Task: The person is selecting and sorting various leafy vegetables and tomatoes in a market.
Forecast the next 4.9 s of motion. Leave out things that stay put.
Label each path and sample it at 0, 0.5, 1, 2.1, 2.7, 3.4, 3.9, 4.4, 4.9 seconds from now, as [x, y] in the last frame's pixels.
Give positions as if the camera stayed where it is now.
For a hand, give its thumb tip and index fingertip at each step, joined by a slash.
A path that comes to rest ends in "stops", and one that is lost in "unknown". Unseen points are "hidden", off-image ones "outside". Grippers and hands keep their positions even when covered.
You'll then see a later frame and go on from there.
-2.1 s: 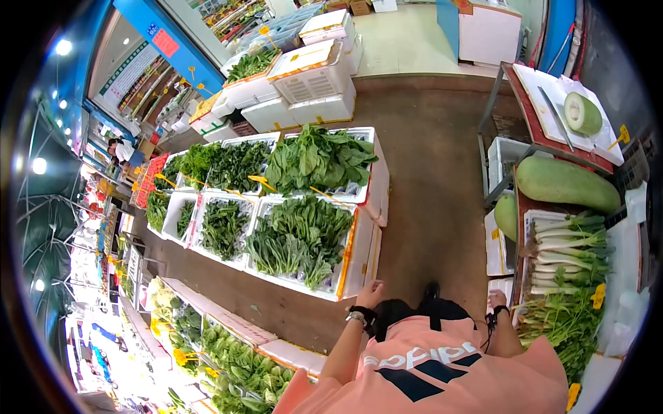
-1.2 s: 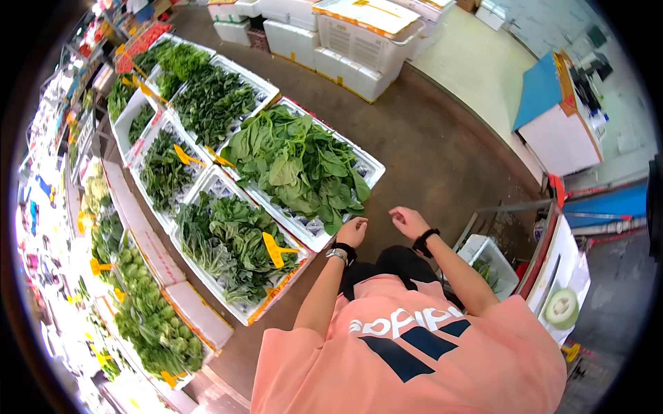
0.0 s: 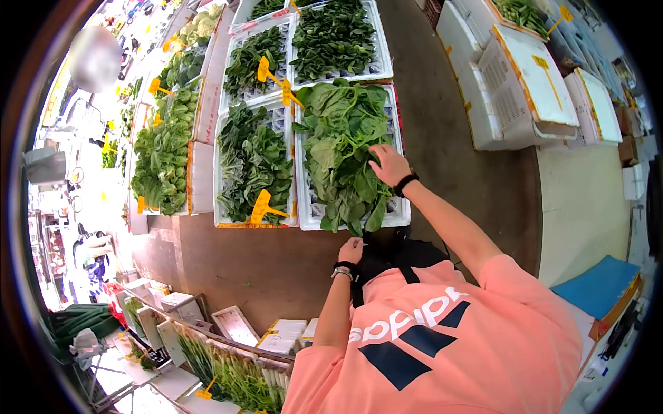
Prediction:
bunch of broad-leaf spinach: [334, 155] [327, 152] [319, 151] [337, 184] [341, 178] [333, 174] stops
bunch of broad-leaf spinach: hidden hidden hidden hidden hidden [337, 137] [337, 137] [323, 150] [295, 118]
left hand: [361, 241]/[361, 240] [349, 240]/[349, 237] [342, 217]/[344, 214] [360, 192]/[363, 180] [370, 217]/[373, 208] [349, 237]/[351, 234] [351, 231]/[354, 230] [354, 230]/[357, 228] [353, 226]/[356, 225]
right hand: [371, 164]/[373, 153] [348, 146]/[351, 143] [349, 149]/[350, 145] [371, 196]/[371, 191] [362, 173]/[359, 173] [376, 119]/[372, 108] [382, 140]/[374, 136] [355, 151]/[343, 144] [328, 99]/[323, 91]

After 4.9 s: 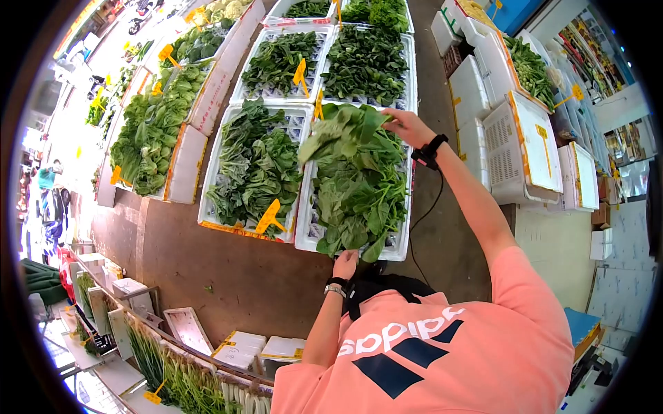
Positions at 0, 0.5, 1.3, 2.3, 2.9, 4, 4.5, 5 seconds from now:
bunch of broad-leaf spinach: [342, 132] [358, 128] [351, 131] hidden hidden hidden hidden hidden
sprig of broad-leaf spinach: hidden hidden [352, 170] [349, 144] [354, 152] [354, 152] hidden hidden
bunch of broad-leaf spinach: hidden hidden hidden [348, 181] [348, 181] [338, 204] [338, 172] [350, 168]
left hand: [355, 252]/[355, 252] [346, 264]/[346, 264] [349, 236]/[349, 236] [345, 246]/[345, 246] [341, 249]/[341, 249] [336, 235]/[339, 235] [331, 228]/[333, 226] [332, 243]/[334, 243]
right hand: [383, 126]/[378, 115] [394, 144]/[392, 132] [388, 198]/[382, 181] [374, 138]/[376, 133] [400, 194]/[395, 185] [367, 210]/[371, 198] [381, 180]/[382, 168] [395, 187]/[401, 171]

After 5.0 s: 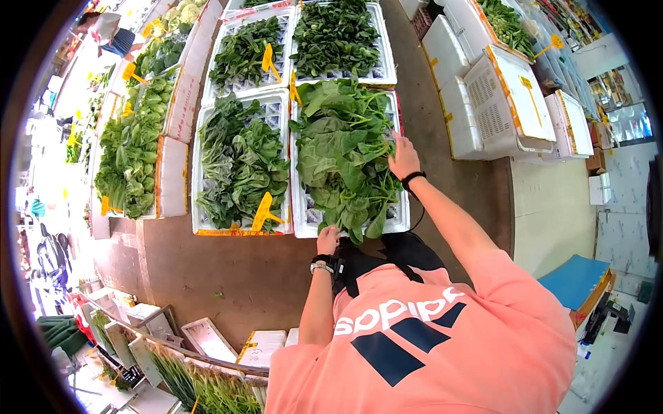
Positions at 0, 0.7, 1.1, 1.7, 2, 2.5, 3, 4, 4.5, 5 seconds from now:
left hand: [333, 226]/[335, 225] [343, 229]/[344, 228] [342, 230]/[343, 230] [344, 237]/[345, 240] [374, 240]/[372, 242] [441, 218]/[439, 219] [445, 193]/[443, 196] [447, 63]/[449, 66] [425, 31]/[427, 29] outside
right hand: [388, 157]/[391, 140] [381, 194]/[387, 186] [385, 197]/[389, 188] [426, 209]/[430, 193] [484, 220]/[486, 212] [521, 251]/[522, 245] [517, 203]/[515, 195] [475, 44]/[471, 41] [457, 15]/[453, 12] outside

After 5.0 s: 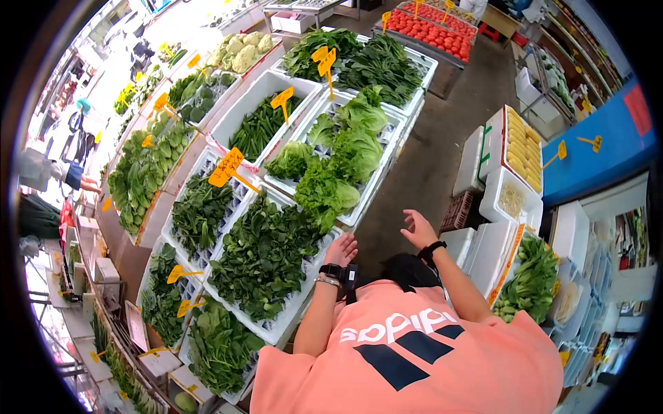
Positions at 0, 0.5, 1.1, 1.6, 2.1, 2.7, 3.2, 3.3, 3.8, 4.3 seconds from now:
pale green lettuce head: [364, 115] [364, 115] [364, 115] [364, 115] [364, 115] [364, 115] [361, 112] [362, 109] [371, 104] [373, 107]
left hand: [343, 235]/[348, 234] [349, 204]/[344, 217] [349, 192]/[334, 208] [350, 184]/[330, 215] [345, 187]/[327, 213] [362, 191]/[345, 214] [373, 152]/[365, 168] [369, 153]/[361, 174] [368, 159]/[358, 182] [373, 166]/[368, 177]
right hand: [403, 231]/[406, 212] [372, 163]/[375, 133] [368, 157]/[368, 134] [363, 167]/[366, 137] [370, 159]/[369, 138] [377, 156]/[371, 139] [368, 125]/[376, 106] [367, 122]/[375, 106] [378, 115]/[384, 103] [393, 115]/[397, 108]

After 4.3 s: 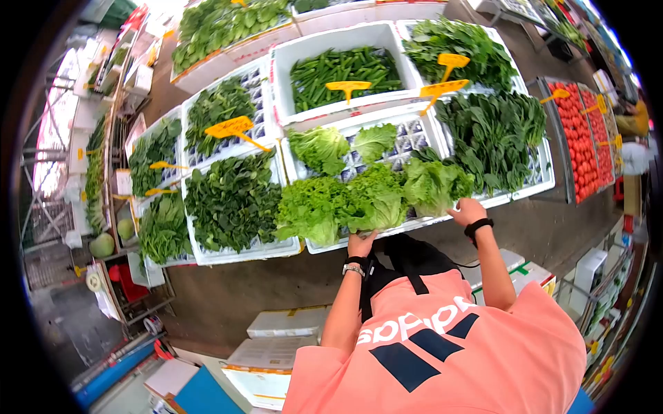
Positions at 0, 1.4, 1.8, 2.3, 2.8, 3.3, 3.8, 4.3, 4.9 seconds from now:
large frilly lettuce head: [313, 210] [313, 210] [314, 210] [313, 207] [311, 207] [311, 204] [295, 190] [363, 129] [365, 137]
small lettuce head: [319, 149] [301, 151] [303, 149] stops
left hand: [376, 230]/[366, 229] [330, 245]/[316, 245] [337, 238]/[310, 236] [336, 231]/[306, 235] [333, 231]/[305, 235] [326, 229]/[315, 225] [302, 227]/[293, 214] [369, 152]/[364, 153] [325, 165]/[315, 166]
right hand: [443, 211]/[456, 206] [314, 161]/[322, 129] [389, 184]/[401, 176] [364, 224]/[399, 200] [375, 226]/[404, 202] [377, 233]/[409, 214] [386, 233]/[408, 214] [428, 250]/[441, 240] [425, 269]/[434, 263]

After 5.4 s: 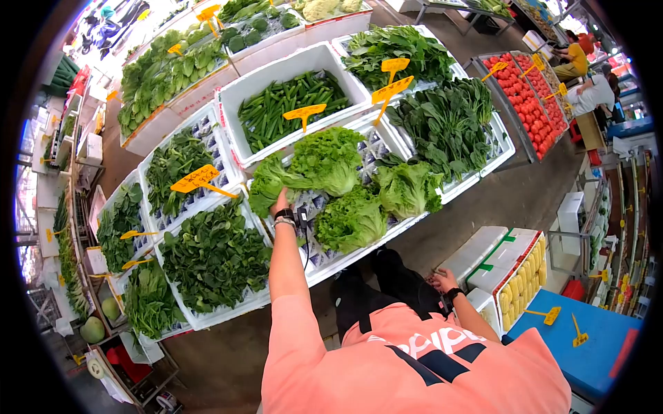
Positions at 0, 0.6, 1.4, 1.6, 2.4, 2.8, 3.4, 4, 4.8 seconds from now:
small lettuce head: [269, 184] [278, 218] [294, 222] [295, 227] [315, 250] [313, 253] hidden hidden hidden
left hand: [284, 184]/[284, 193] [291, 226]/[284, 224] [306, 222]/[292, 235] [304, 234]/[290, 241] [318, 267]/[307, 271] [327, 266]/[316, 272] [484, 240]/[478, 237] [538, 185]/[534, 183] [554, 150]/[552, 148]
right hand: [434, 273]/[438, 268] [424, 271]/[426, 267] [425, 269]/[425, 267] [423, 269]/[423, 268] [422, 275]/[421, 275] [442, 266]/[438, 267] [499, 269]/[495, 268] [539, 213]/[538, 212] [553, 167]/[553, 166]

